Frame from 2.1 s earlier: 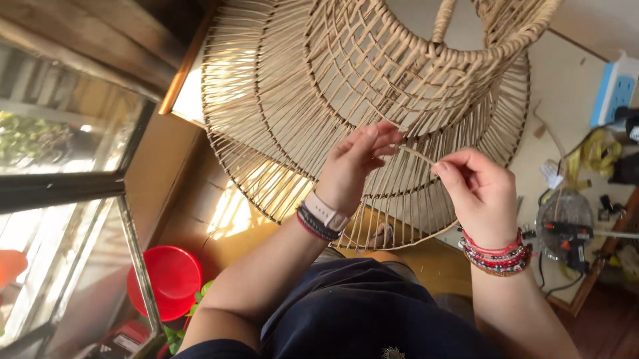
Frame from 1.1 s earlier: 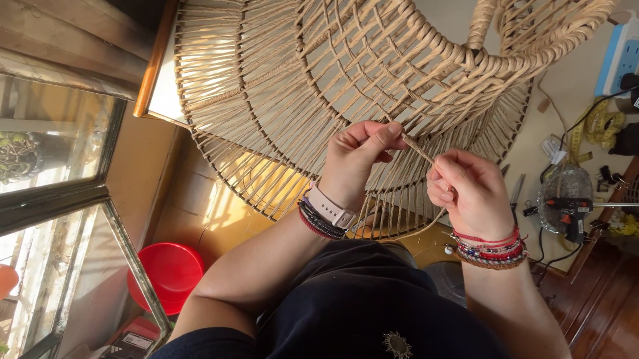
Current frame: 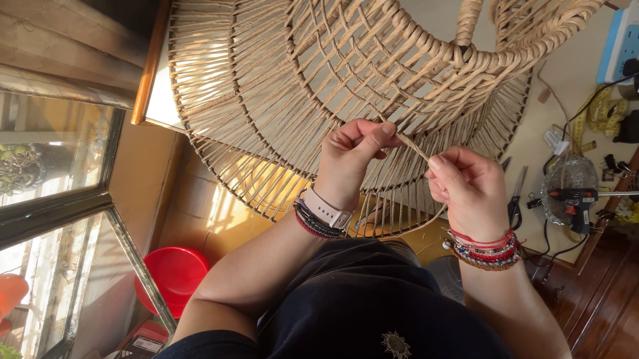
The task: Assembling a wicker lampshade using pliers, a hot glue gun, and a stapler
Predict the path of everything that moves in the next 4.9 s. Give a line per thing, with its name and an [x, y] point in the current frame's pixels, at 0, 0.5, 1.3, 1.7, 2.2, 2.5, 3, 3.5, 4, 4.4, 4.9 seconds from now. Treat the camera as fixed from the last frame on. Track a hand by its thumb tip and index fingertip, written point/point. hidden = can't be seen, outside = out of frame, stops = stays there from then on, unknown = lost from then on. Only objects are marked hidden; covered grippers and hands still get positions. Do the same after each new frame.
loose tan wicker strand: [412, 146] [408, 147] [418, 149] [412, 154] [378, 152] [371, 144] stops
left hand: [395, 124]/[394, 134] [389, 125]/[392, 130] [411, 144]/[409, 138] [409, 147]/[406, 140] [387, 157]/[384, 151] [377, 157]/[376, 151] [372, 157]/[372, 149] [365, 153]/[370, 153] [336, 166]/[336, 183] [368, 155]/[359, 153] [364, 210]/[359, 208]
right hand: [432, 157]/[431, 175] [424, 159]/[424, 178] [426, 154]/[425, 172] [419, 159]/[418, 176] [410, 151]/[403, 147] [374, 143]/[370, 143] [371, 141]/[371, 143] [374, 139]/[372, 143] [373, 139]/[371, 145] [376, 138]/[373, 145] [389, 139]/[378, 140]

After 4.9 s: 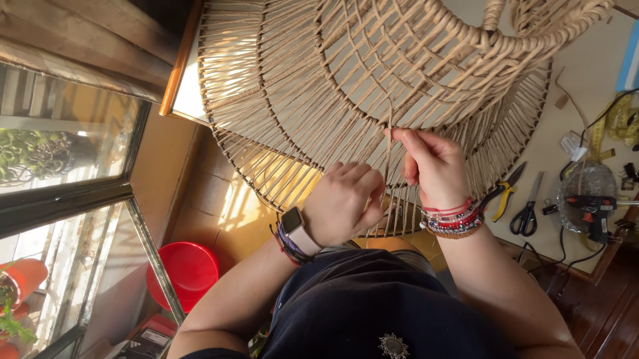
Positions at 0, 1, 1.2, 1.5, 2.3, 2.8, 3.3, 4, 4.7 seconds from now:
yellow and black needle-nose pliers: [506, 187] [506, 187] [526, 193] [638, 246] [466, 184] [426, 152] [420, 158] [415, 157] [447, 176]
loose tan wicker strand: [389, 138] hidden hidden hidden hidden [375, 126] [379, 126] [374, 135] [385, 136]
left hand: [381, 198]/[376, 197] [528, 230]/[528, 230] [538, 219]/[523, 229] [578, 233]/[574, 236] [363, 159]/[377, 144] [375, 134]/[376, 138] [376, 138]/[378, 136] [368, 153]/[371, 145] [380, 138]/[382, 138]
right hand: [407, 133]/[396, 134] [497, 199]/[512, 188] [514, 204]/[524, 193] [599, 262]/[605, 261] [478, 205]/[457, 176] [449, 177]/[434, 141] [441, 173]/[433, 151] [433, 170]/[425, 146] [454, 198]/[448, 188]

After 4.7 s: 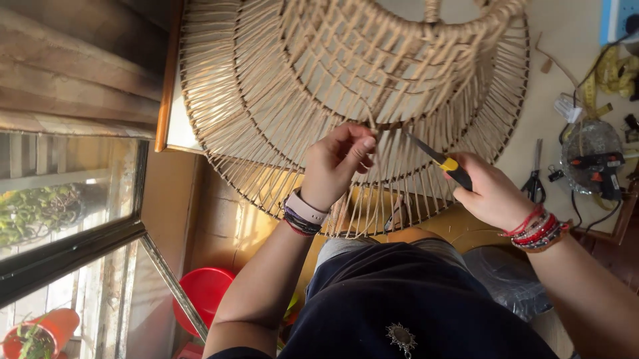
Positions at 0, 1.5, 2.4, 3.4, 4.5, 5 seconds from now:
yellow and black needle-nose pliers: [447, 165] [510, 173] stops
left hand: [371, 141]/[373, 139] [570, 174]/[570, 172] [568, 185]/[574, 163] outside [395, 345]/[400, 345] [377, 339]/[382, 334]
right hand: [458, 185]/[450, 176] [616, 196]/[618, 178] [630, 204]/[620, 177] outside [380, 343]/outside [389, 350]/outside

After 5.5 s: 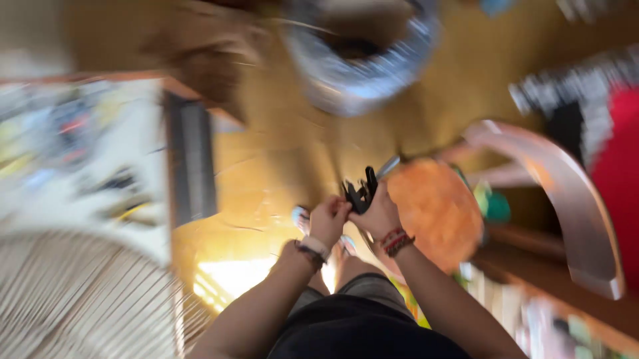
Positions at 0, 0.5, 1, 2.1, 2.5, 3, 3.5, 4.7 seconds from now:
gray and black stapler: [357, 194] [170, 211] [57, 191] outside outside outside outside outside
knife with pale gray handle: [384, 170] [135, 174] [53, 203] [52, 221] stops
black tweezers: [371, 182] [166, 187] hidden [74, 203] stops
left hand: [348, 205]/[345, 202] [163, 218]/[165, 214] [92, 211]/[90, 210] outside outside outside outside outside
right hand: [347, 211]/[372, 189] [160, 234]/[168, 198] [21, 209]/[41, 190] outside outside outside outside outside

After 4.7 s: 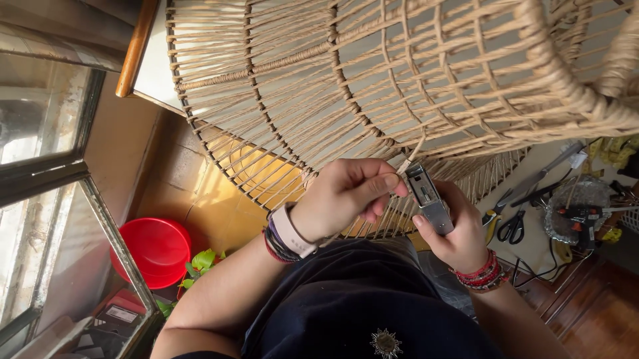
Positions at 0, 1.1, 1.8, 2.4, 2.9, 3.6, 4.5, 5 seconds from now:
yellow and black needle-nose pliers: [491, 217] [491, 217] [491, 217] [546, 245] [578, 265] [463, 242] [465, 243] [466, 246]
gray and black stapler: [428, 199] [439, 221] [479, 213] [460, 208] [492, 219] [476, 227] stops
loose tan wicker strand: [404, 167] hidden hidden hidden hidden [398, 170] [420, 182] [421, 179]
left hand: [392, 178]/[401, 195] [407, 185]/[401, 152] [535, 235]/[507, 204] [487, 234]/[475, 207] [525, 234]/[506, 206] [393, 179]/[402, 178] [412, 190]/[420, 192] [417, 186]/[420, 185]
right hand: [421, 213]/[425, 192] [449, 245]/[462, 219] [514, 246]/[511, 238] [544, 261]/[534, 252] [559, 265]/[549, 253] [457, 258]/[439, 223] [463, 252]/[462, 214] [461, 252]/[460, 216]

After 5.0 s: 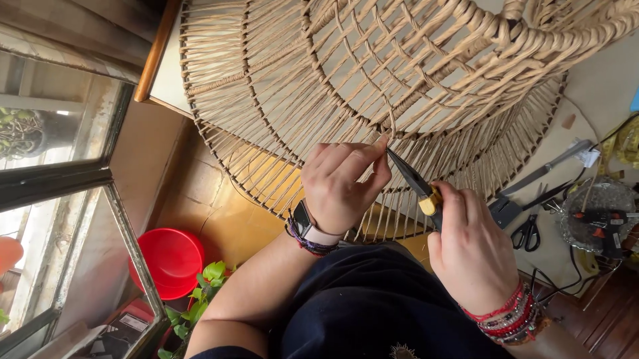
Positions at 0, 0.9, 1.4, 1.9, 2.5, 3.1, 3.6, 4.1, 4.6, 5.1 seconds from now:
yellow and black needle-nose pliers: [428, 199] [453, 193] [420, 191] [446, 185] [500, 232] [513, 220] [525, 209] stops
black tweezers: [547, 195] [547, 195] [547, 195] [547, 195] [547, 195] [547, 195] outside [455, 204] [420, 193] [416, 192]
loose tan wicker strand: [386, 141] [381, 143] [378, 144] [381, 146] hidden hidden hidden [373, 145] [377, 151] [378, 150]
left hand: [384, 148]/[384, 145] [371, 151]/[374, 157] [374, 156]/[378, 153] [377, 157]/[382, 153] [512, 247]/[485, 244] [503, 251]/[506, 250] [475, 238]/[446, 227] [368, 167]/[368, 141] [374, 169]/[377, 145] [371, 168]/[375, 143]
right hand: [445, 228]/[440, 189] [468, 216]/[450, 217] [440, 219]/[402, 208] [467, 194]/[457, 165] [476, 233]/[487, 230] [521, 191]/[539, 183] [618, 183]/[633, 178] [450, 197]/[452, 183] [422, 188]/[423, 175] [420, 190]/[422, 176]

